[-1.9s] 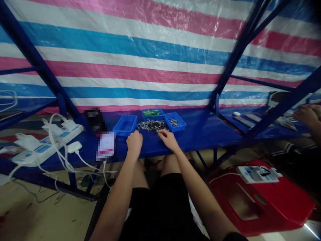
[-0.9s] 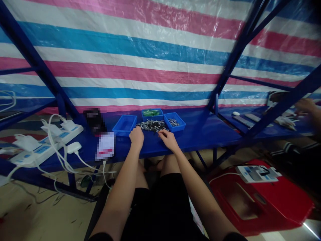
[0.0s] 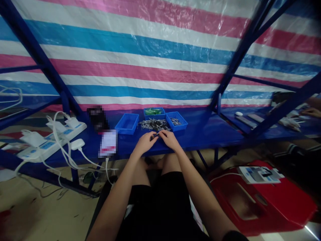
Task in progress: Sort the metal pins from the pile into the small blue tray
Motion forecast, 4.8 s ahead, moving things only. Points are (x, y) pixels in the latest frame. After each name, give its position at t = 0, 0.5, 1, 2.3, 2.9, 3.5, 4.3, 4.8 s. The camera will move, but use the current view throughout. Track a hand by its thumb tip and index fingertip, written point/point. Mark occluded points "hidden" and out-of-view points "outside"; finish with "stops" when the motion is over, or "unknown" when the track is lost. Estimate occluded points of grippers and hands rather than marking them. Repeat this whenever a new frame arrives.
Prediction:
left hand: (157, 137)/(158, 135) (155, 135)/(155, 135) (156, 136)/(156, 136) (156, 135)/(156, 135) (157, 136)/(156, 135) (157, 136)/(156, 136) (155, 135)/(155, 134) (153, 134)/(153, 128)

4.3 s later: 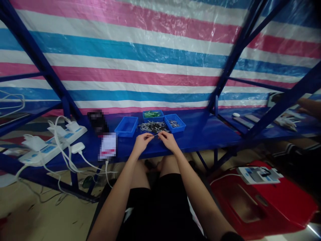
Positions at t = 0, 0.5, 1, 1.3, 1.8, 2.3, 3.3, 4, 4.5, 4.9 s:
thin metal pin: hidden hidden hidden hidden (139, 131) (154, 135) (159, 133) (158, 131) (155, 137) (152, 141)
left hand: (153, 137)/(153, 136) (152, 136)/(151, 130) (146, 137)/(147, 135) (141, 137)/(138, 137) (140, 135)/(139, 134) (151, 136)/(151, 137) (148, 137)/(148, 136) (156, 133)/(157, 133) (155, 134)/(156, 134) (154, 134)/(153, 133)
right hand: (159, 135)/(158, 137) (158, 138)/(156, 140) (160, 134)/(159, 126) (161, 134)/(158, 131) (162, 133)/(159, 132) (159, 135)/(157, 132) (160, 133)/(159, 136) (160, 132)/(159, 137) (154, 140)/(156, 140) (156, 140)/(156, 140)

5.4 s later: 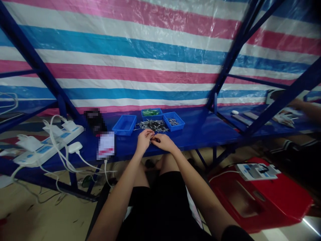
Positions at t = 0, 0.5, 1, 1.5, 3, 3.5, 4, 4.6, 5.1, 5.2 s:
thin metal pin: (151, 138) (155, 133) (156, 132) (156, 134) (156, 132) (156, 133) (154, 133) hidden hidden hidden
left hand: (153, 134)/(153, 133) (154, 134)/(154, 132) (155, 136)/(155, 133) (156, 135)/(155, 133) (154, 134)/(154, 133) (154, 134)/(154, 134) (153, 133)/(154, 135) (142, 134)/(143, 133) (139, 132)/(140, 131) (140, 132)/(141, 132)
right hand: (153, 142)/(152, 142) (157, 134)/(157, 136) (159, 132)/(158, 133) (159, 132)/(157, 134) (160, 132)/(158, 133) (159, 131)/(159, 135) (158, 133)/(157, 136) (157, 135)/(154, 132) stops

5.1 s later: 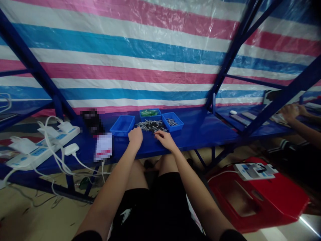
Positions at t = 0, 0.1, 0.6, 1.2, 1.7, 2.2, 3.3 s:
thin metal pin: hidden (139, 128) (153, 134) (151, 134) (153, 135) (154, 134) (153, 136)
left hand: (137, 132)/(138, 132) (138, 132)/(139, 133) (152, 136)/(154, 135) stops

